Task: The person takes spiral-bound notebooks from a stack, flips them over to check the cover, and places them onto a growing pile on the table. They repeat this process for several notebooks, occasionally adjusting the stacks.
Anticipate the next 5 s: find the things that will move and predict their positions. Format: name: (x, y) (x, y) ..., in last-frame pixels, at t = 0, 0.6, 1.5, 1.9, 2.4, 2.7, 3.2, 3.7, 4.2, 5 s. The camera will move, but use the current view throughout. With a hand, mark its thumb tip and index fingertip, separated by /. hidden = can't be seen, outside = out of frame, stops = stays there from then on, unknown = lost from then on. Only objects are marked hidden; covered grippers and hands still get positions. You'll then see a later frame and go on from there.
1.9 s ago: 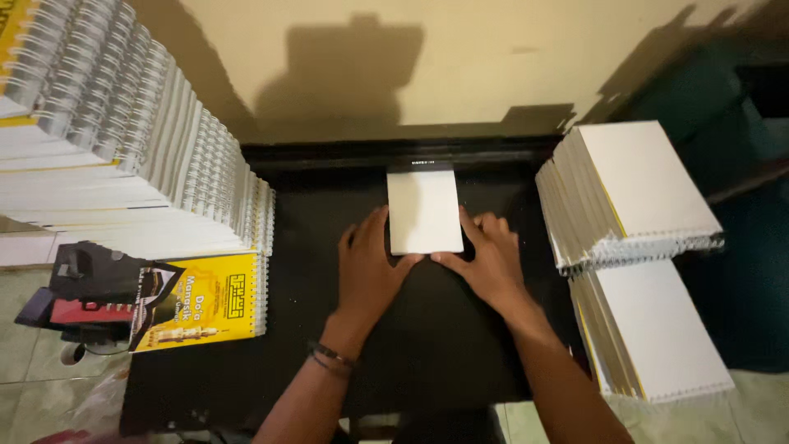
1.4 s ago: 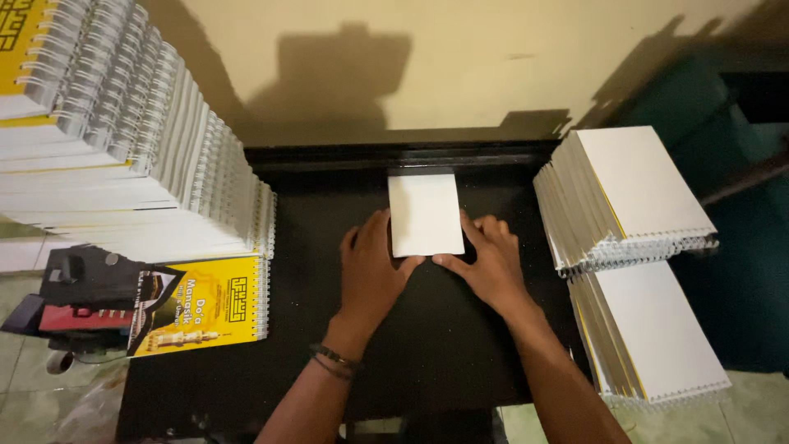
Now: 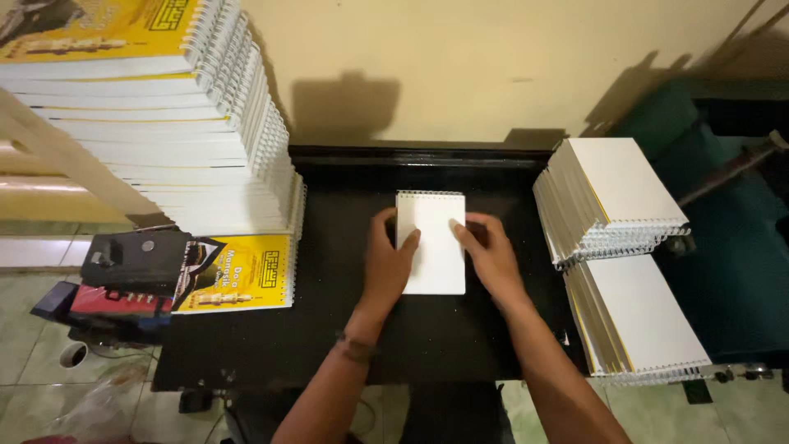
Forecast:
spiral notebook with yellow cover: (432, 243) (445, 277) (427, 284) (405, 282) (427, 301) (423, 298) (421, 302) (428, 296) (395, 293) (221, 275)
left hand: (420, 238)/(397, 216) (418, 277)/(425, 262) (420, 319)/(414, 295) (376, 319)/(366, 282) (394, 319)/(387, 289) (399, 315)/(394, 298) (404, 317)/(389, 297) (397, 309)/(391, 293) (341, 312)/(340, 285) (165, 304)/(153, 290)
right hand: (455, 234)/(464, 224) (477, 279)/(476, 262) (473, 291)/(486, 259) (506, 285)/(504, 266) (465, 314)/(461, 291) (473, 303)/(475, 283) (470, 305)/(469, 288) (469, 304)/(471, 289) (441, 305)/(445, 290) (268, 273)/(284, 254)

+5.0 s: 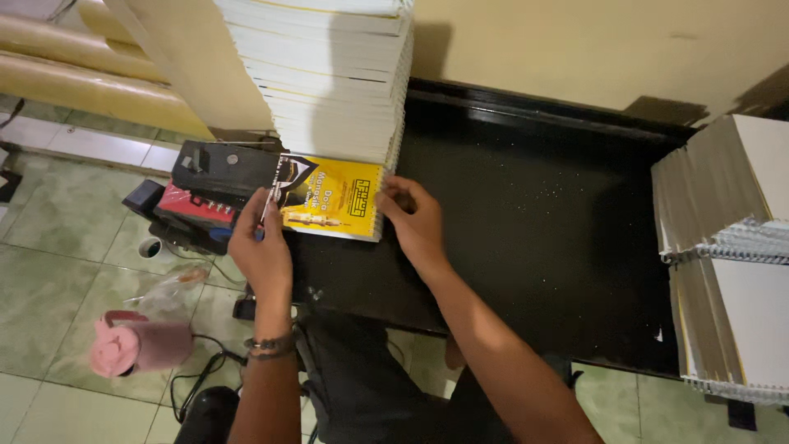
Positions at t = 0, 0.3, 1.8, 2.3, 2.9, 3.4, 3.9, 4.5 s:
spiral notebook with yellow cover: (755, 321) (755, 321) (755, 321) (788, 331) (582, 269) (522, 283) (539, 299) (533, 285)
left hand: (276, 214)/(265, 198) (281, 213)/(268, 196) (440, 269)/(451, 261) (479, 282)/(486, 266) (621, 328)/(616, 269) (556, 297)/(550, 271) (563, 305)/(564, 287) (524, 296)/(519, 269)
right hand: (374, 204)/(387, 188) (378, 205)/(391, 186) outside outside (686, 322)/(682, 310) (573, 294)/(572, 279) (609, 314)/(597, 286) (604, 277)/(593, 258)

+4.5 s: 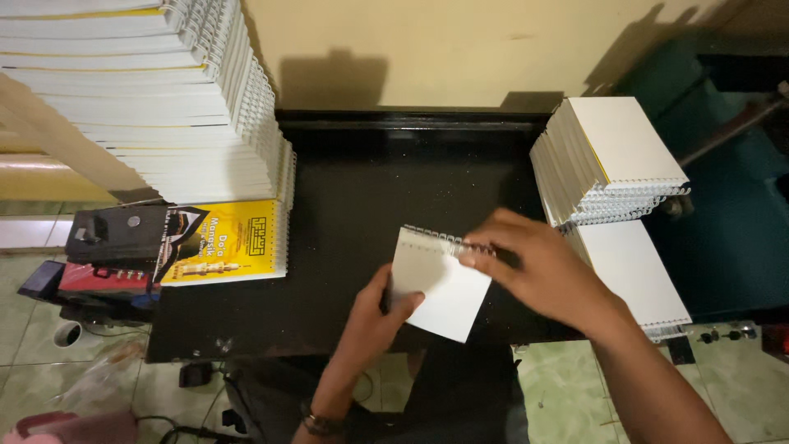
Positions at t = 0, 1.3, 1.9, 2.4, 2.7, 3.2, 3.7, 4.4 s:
spiral notebook with yellow cover: (440, 284) (428, 221) (427, 172) stops
left hand: (417, 299)/(415, 273) (424, 275)/(396, 219) (427, 216)/(397, 171) (429, 216)/(394, 168) (430, 215)/(396, 166) (429, 214)/(397, 168) (429, 214)/(399, 172) (431, 215)/(399, 175)
right hand: (468, 267)/(462, 250) (440, 278)/(461, 229) (437, 220)/(459, 182) stops

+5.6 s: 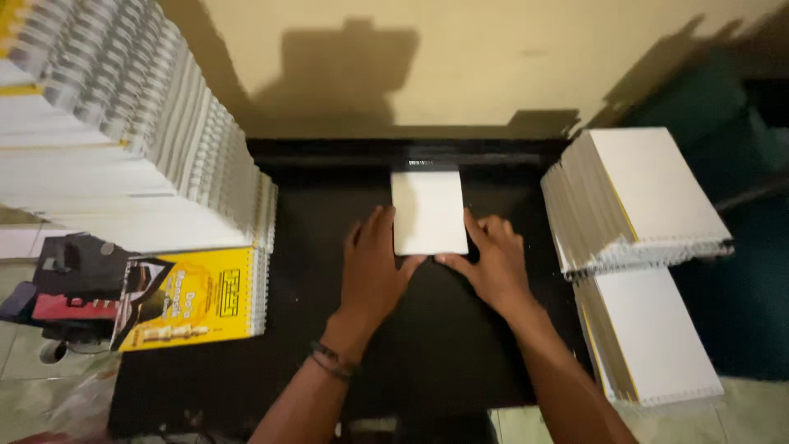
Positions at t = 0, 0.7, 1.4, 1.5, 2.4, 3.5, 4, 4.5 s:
spiral notebook with yellow cover: (429, 211) (443, 267) (456, 314) (451, 287) (399, 319) (432, 337) (408, 331) (176, 311)
left hand: (425, 265)/(394, 216) (410, 281)/(377, 231) (427, 322)/(416, 293) (432, 336)/(389, 286) (388, 362)/(370, 319) (398, 360)/(391, 346) (341, 365)/(348, 340) (120, 335)/(98, 323)
right hand: (442, 267)/(465, 221) (479, 275)/(497, 245) (481, 319)/(480, 297) (471, 317)/(468, 296) (542, 298)/(500, 283) (476, 340)/(473, 320) (458, 345)/(454, 315) (235, 319)/(260, 286)

